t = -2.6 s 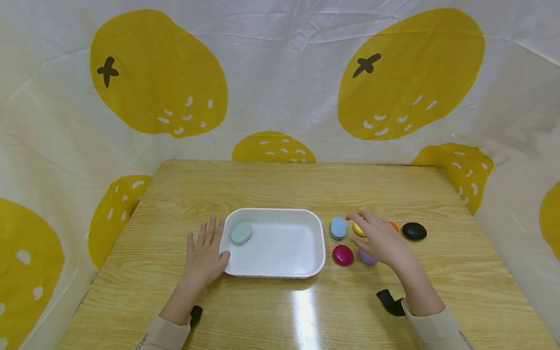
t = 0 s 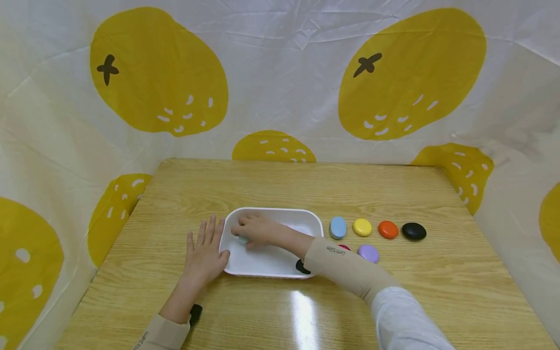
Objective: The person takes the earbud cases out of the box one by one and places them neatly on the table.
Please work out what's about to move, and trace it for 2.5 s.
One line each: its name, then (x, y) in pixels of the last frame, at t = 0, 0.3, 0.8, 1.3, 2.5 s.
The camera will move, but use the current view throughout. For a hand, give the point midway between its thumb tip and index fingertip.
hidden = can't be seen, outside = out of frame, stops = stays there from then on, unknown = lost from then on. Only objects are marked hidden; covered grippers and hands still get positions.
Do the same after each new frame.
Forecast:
mint green earbud case: (242, 234) (253, 229) (296, 230) (353, 243) (396, 262)
right hand: (238, 243) (250, 238) (292, 240) (347, 252) (399, 270)

